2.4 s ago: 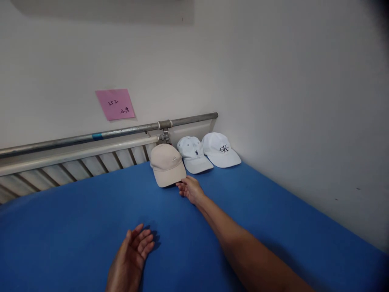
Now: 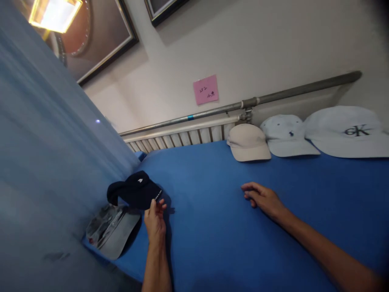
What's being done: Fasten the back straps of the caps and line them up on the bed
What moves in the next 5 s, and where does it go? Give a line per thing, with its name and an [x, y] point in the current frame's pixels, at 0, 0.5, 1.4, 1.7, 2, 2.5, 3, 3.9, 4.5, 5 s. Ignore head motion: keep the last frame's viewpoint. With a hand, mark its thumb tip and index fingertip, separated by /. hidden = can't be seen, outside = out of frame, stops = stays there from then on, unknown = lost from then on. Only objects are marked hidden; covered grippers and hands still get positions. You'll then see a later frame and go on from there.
navy baseball cap: [136, 191] [211, 155] [242, 200] [238, 203] [238, 202] [226, 197] [227, 199] [226, 196] [223, 199] [223, 199]
left hand: [154, 199]/[154, 202] [209, 184]/[209, 183] [203, 177]/[202, 170] [232, 211]/[234, 201] [225, 199]/[225, 195] [214, 193]/[216, 189] [221, 193]/[220, 190] [213, 187]/[210, 185] [206, 187]/[205, 184] [205, 187]/[205, 183]
right hand: [247, 192]/[241, 189] [265, 188]/[261, 177] [261, 190]/[261, 192] [257, 195]/[256, 196] [259, 194]/[256, 194] [260, 221]/[263, 222] [235, 185]/[235, 192] [238, 171]/[232, 172] [219, 185]/[218, 189] [218, 188]/[219, 192]

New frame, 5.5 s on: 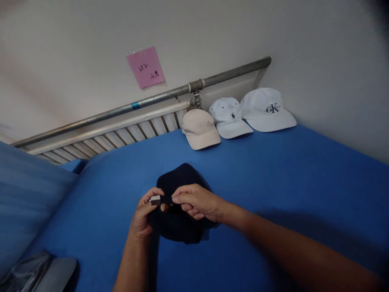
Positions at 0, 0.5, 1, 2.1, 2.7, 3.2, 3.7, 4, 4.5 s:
navy baseball cap: [181, 205] [182, 207] [183, 210] [184, 213] [184, 214] [184, 216] stops
left hand: [159, 201]/[162, 196] [167, 201]/[169, 193] [170, 201]/[170, 195] [173, 209]/[172, 202] [172, 209]/[169, 196] [166, 204]/[164, 210] [162, 209]/[161, 215] [162, 208]/[158, 214] [163, 217]/[158, 220]
right hand: [172, 199]/[174, 203] [173, 198]/[174, 203] [177, 203]/[174, 195] [179, 206]/[175, 200] [176, 206]/[173, 208] [177, 209]/[177, 209] [182, 212]/[177, 212] [174, 216]/[177, 208] [170, 220]/[178, 217]

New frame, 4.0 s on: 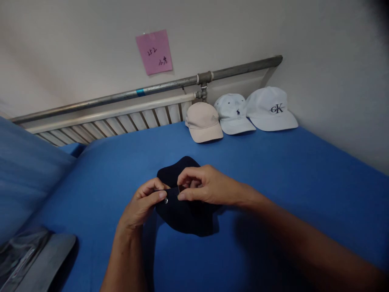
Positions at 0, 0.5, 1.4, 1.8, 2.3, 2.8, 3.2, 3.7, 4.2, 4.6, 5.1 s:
navy baseball cap: [185, 199] [184, 199] [183, 198] [183, 199] [185, 200] [188, 207] stops
left hand: [166, 191]/[161, 196] [167, 199]/[162, 201] [164, 195]/[159, 200] [165, 193]/[160, 199] [166, 196]/[171, 189] [177, 210]/[179, 204] [177, 210]/[185, 197] [180, 199]/[180, 188] [185, 201]/[182, 187] stops
right hand: [179, 197]/[181, 191] [175, 201]/[181, 200] [173, 200]/[177, 199] [175, 194]/[178, 196] [177, 197]/[176, 195] [189, 205]/[175, 202] [193, 201]/[186, 205] [193, 196]/[194, 204] [195, 205]/[201, 209] stops

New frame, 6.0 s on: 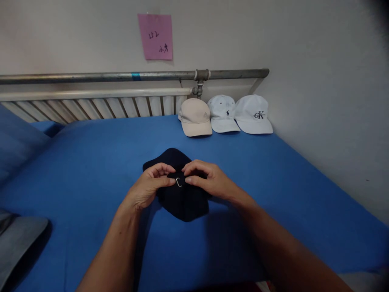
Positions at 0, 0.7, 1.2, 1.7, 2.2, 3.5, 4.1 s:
navy baseball cap: [178, 186] [179, 186] [180, 186] [180, 185] [180, 185] [185, 191] [186, 190]
left hand: [176, 181]/[174, 171] [177, 183]/[175, 174] [178, 184]/[176, 175] [179, 185]/[175, 177] [177, 185]/[173, 177] [183, 194]/[181, 194] [184, 190]/[176, 197]
right hand: [186, 179]/[185, 178] [183, 184]/[185, 184] [182, 186]/[186, 186] [182, 182]/[186, 182] [185, 183]/[186, 183] [189, 194]/[191, 195] [192, 185]/[192, 190]

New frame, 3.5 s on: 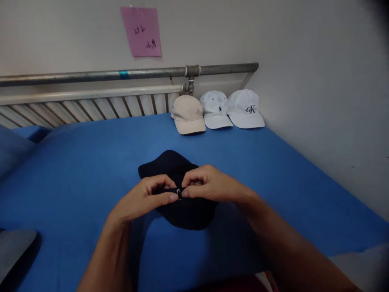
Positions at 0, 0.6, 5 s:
navy baseball cap: [179, 191] [180, 190] [169, 182]
left hand: [177, 195]/[176, 194] [178, 190]/[170, 197] [136, 172]/[138, 164]
right hand: [183, 194]/[186, 194] [185, 184]/[186, 189] [208, 153]/[200, 157]

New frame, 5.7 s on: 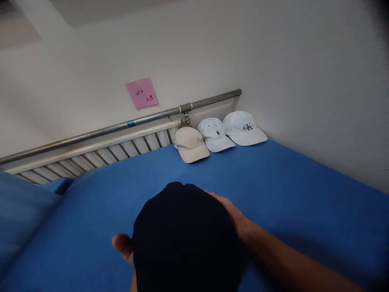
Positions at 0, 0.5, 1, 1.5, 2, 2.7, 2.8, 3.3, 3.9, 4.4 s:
navy baseball cap: [185, 239] [183, 237] [165, 238] [147, 230] [142, 212] [152, 150] [156, 152] [160, 156] [158, 156] [157, 157]
right hand: [201, 193]/[200, 204] [201, 185]/[196, 189] [193, 195]/[190, 204] [183, 241]/[177, 229] [180, 220]/[174, 206] [163, 164]/[166, 160] [166, 162]/[170, 159] [170, 168]/[176, 160] [172, 172]/[173, 164] [174, 199]/[172, 201]

